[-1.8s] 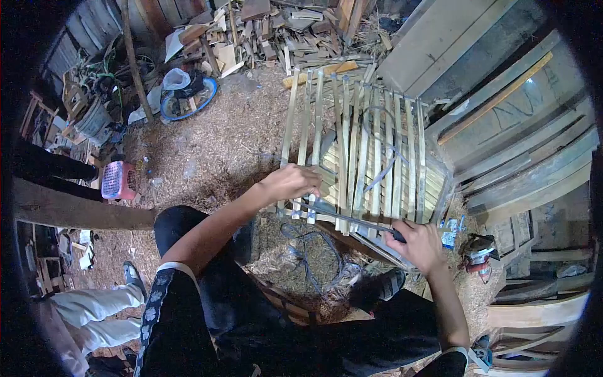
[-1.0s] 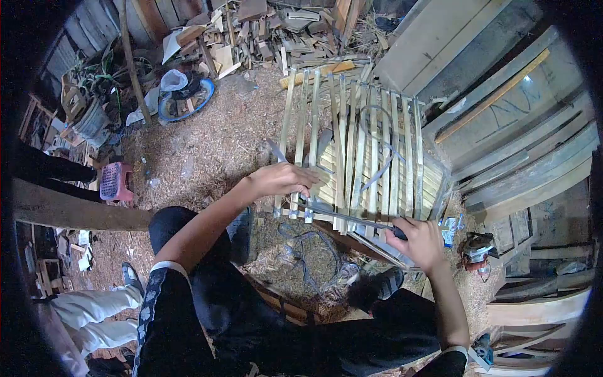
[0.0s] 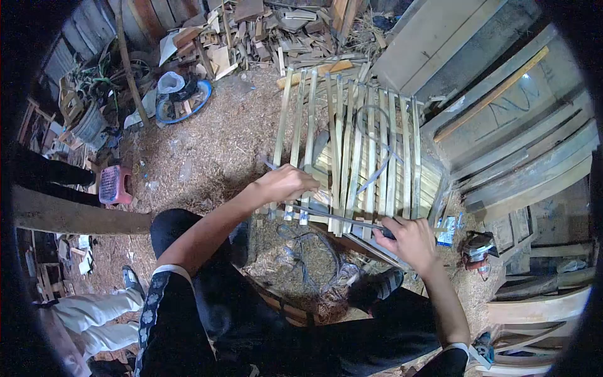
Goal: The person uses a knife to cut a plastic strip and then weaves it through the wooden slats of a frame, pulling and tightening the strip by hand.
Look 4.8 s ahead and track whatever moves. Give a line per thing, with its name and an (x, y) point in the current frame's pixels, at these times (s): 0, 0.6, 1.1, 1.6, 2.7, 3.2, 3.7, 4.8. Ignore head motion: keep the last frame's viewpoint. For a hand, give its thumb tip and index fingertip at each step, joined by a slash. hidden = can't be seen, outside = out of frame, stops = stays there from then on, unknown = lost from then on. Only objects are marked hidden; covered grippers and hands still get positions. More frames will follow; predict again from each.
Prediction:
black-handled machete knife: (356, 222) (364, 203) (377, 176) (375, 186) stops
grey plastic strip: (273, 168) (296, 173) (302, 217) (326, 215) hidden hidden hidden hidden
left hand: (304, 188)/(316, 185) (291, 179)/(292, 171) (309, 196)/(315, 193) (327, 197)/(329, 194) (300, 218)/(299, 213) (299, 226)/(299, 215) (293, 224)/(299, 212) (309, 226)/(309, 214)
right hand: (378, 232)/(392, 229) (389, 230)/(395, 227) (383, 209)/(397, 191) (321, 233)/(322, 232) (316, 227)/(319, 212) (309, 227)/(311, 217) (326, 230)/(333, 214) (321, 237)/(331, 212)

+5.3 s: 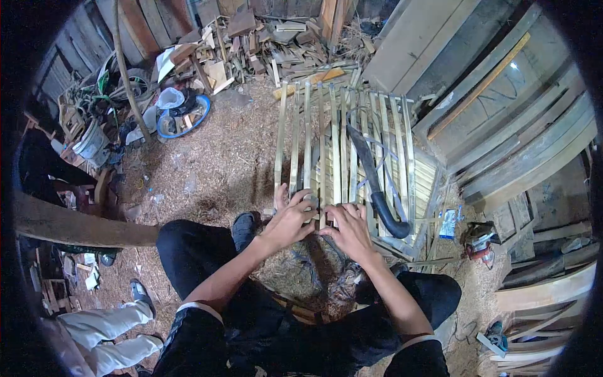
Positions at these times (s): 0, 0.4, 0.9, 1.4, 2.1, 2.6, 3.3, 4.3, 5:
left hand: (311, 227)/(316, 216) (313, 224)/(317, 214) (312, 224)/(317, 215) (312, 224)/(316, 216) (312, 225)/(315, 215) (304, 228)/(306, 202) (304, 226)/(310, 213) (313, 231)/(320, 215) (345, 203)/(351, 193)
right hand: (322, 231)/(328, 208) (322, 230)/(326, 211) (321, 230)/(325, 211) (319, 230)/(326, 216) (319, 231)/(326, 216) (320, 229)/(326, 217) (321, 230)/(326, 218) (335, 219)/(344, 200) (384, 209)/(404, 183)

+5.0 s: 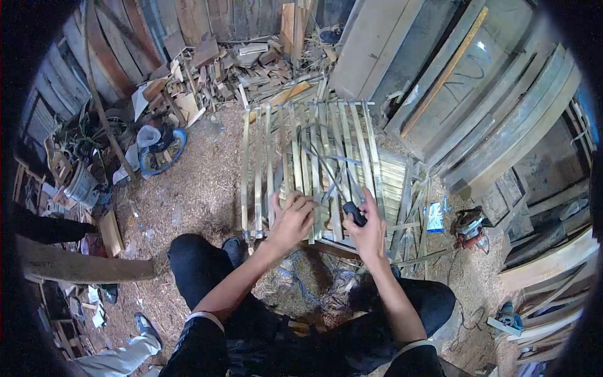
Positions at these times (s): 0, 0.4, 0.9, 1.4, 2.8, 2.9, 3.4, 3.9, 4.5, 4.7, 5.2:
black-handled machete knife: (336, 187) (388, 185) (383, 182) (371, 198) stops
long grey plastic strip: (336, 180) (347, 177) (339, 213) (276, 223) (294, 229) (278, 221) (275, 228) (314, 258) (350, 227) (327, 233) (310, 249)
left hand: (311, 217)/(316, 207) (331, 201)/(327, 197) (315, 225)/(315, 220) (250, 208)/(252, 205) (254, 213)/(262, 210) (258, 224)/(262, 213) (278, 241)/(279, 232) (316, 296)/(321, 279) (314, 271)/(318, 243) (301, 256)/(303, 236) (295, 242)/(287, 214)
right hand: (350, 217)/(366, 189) (390, 211)/(401, 195) (376, 206)/(385, 191) (306, 233)/(311, 232) (336, 245)/(341, 243) (342, 242)/(348, 240) (321, 239)/(327, 236) (333, 224)/(334, 218) (382, 207)/(387, 190) (348, 223)/(344, 212) (315, 231)/(310, 231)

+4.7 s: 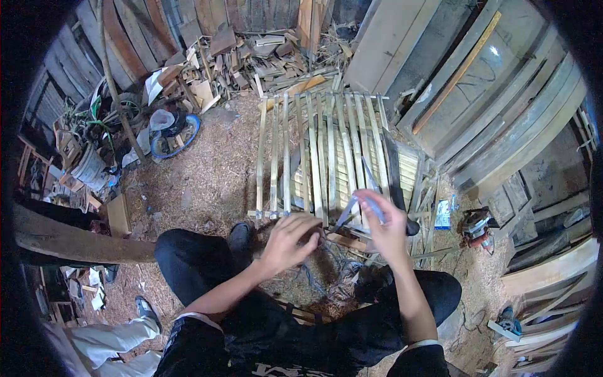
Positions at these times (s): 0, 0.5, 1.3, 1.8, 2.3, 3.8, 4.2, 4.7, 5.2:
long grey plastic strip: (349, 207) (331, 225) (312, 217) (313, 211) (310, 221) (306, 227) (301, 223) (300, 214) (292, 211)
left hand: (316, 237)/(319, 217) (310, 223)/(304, 195) (311, 229)/(308, 212) (310, 229)/(305, 201) (310, 228)/(297, 209) (305, 232)/(301, 220) (305, 232)/(299, 217) (303, 230)/(301, 198) (297, 218)/(290, 186)
right hand: (366, 203)/(362, 192) (332, 211)/(326, 212) (323, 226)/(320, 205) (324, 226)/(325, 203) (317, 224)/(315, 209) (320, 227)/(320, 224) (313, 224)/(304, 210) (310, 225)/(305, 216) (310, 223)/(301, 204)

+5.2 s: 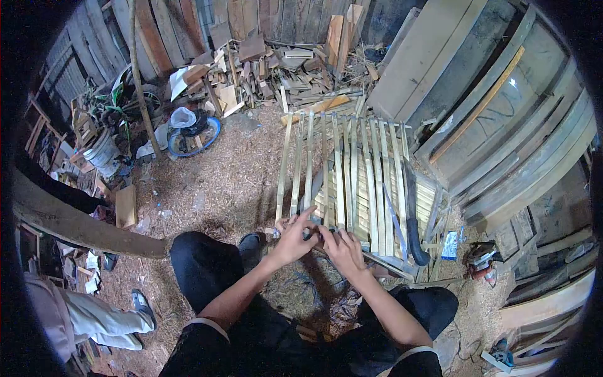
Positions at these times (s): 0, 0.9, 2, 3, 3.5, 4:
long grey plastic strip: (312, 231) (310, 221) (313, 220) (312, 212) (318, 201) (334, 213)
left hand: (316, 237)/(313, 206) (303, 210)/(295, 202) (312, 216)/(305, 210) (308, 208)/(306, 207) (320, 204)/(323, 203) (324, 239)/(321, 230)
right hand: (328, 244)/(321, 225) (337, 254)/(336, 247) (335, 247)/(335, 245) (334, 243)/(336, 242) (331, 236)/(331, 227) (324, 232)/(329, 232)

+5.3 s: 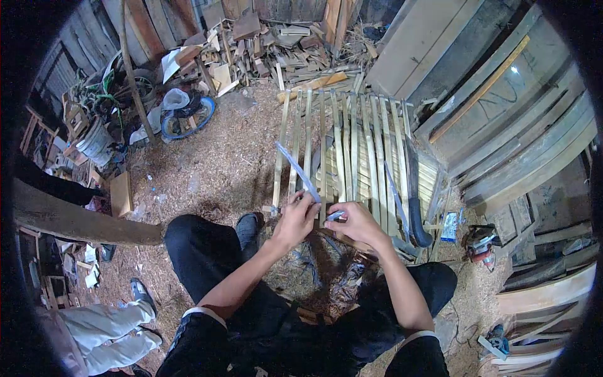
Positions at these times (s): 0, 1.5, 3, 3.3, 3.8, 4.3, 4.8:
long grey plastic strip: (307, 184) (303, 185) (301, 185) (307, 184) (311, 186) (336, 221) (337, 218)
left hand: (317, 204)/(315, 202) (314, 209)/(310, 212) (307, 198)/(309, 205) (313, 205)/(314, 209) (314, 197)/(314, 204) (318, 195)/(321, 197) (325, 196)/(328, 193)
right hand: (325, 226)/(328, 213) (324, 242)/(331, 227) (317, 239)/(327, 224) (317, 239)/(326, 221) (339, 229)/(348, 228) (379, 222)/(387, 221) (396, 181)/(387, 186)

